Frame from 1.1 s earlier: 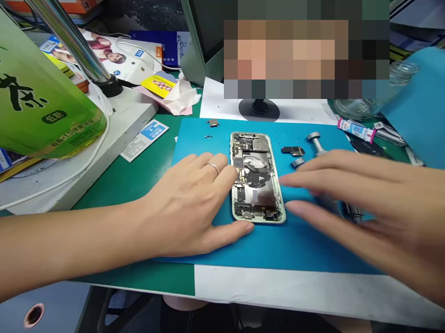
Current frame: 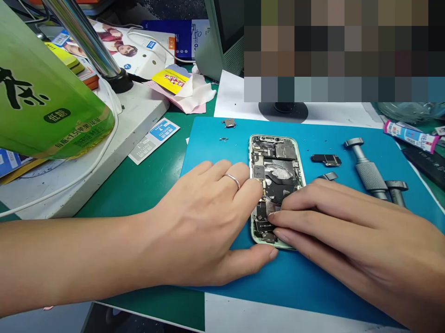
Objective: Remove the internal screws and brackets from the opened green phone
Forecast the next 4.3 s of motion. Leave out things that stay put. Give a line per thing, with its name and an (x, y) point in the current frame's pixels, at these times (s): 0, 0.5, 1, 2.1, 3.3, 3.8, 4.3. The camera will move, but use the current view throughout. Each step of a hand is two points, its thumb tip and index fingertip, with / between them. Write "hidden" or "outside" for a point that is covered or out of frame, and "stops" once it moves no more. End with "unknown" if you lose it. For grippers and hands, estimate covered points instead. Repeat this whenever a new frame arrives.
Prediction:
small black rectangular phone component: (264, 226) (284, 214) (292, 187) (307, 200) (290, 218) (271, 222) (266, 226)
left hand: (278, 246)/(242, 213) (292, 247)/(258, 199) (305, 199)/(304, 178) (313, 207)/(300, 216) (300, 211)/(283, 231) (255, 182)/(255, 181) (249, 220)/(227, 210)
right hand: (292, 222)/(275, 228) (318, 215)/(298, 212) (329, 194)/(321, 192) (350, 216)/(339, 204) (336, 231)/(316, 238) (306, 226)/(289, 223) (284, 231)/(274, 229)

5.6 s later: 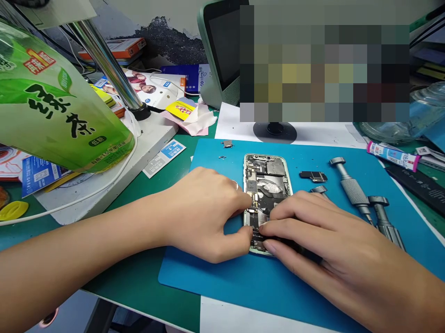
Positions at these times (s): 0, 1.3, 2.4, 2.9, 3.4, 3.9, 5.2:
right hand: (275, 237)/(264, 237) (275, 269)/(265, 236) (276, 231)/(259, 235) (281, 238)/(263, 237) (283, 239)/(263, 236) (281, 242)/(262, 236) (280, 235)/(261, 238)

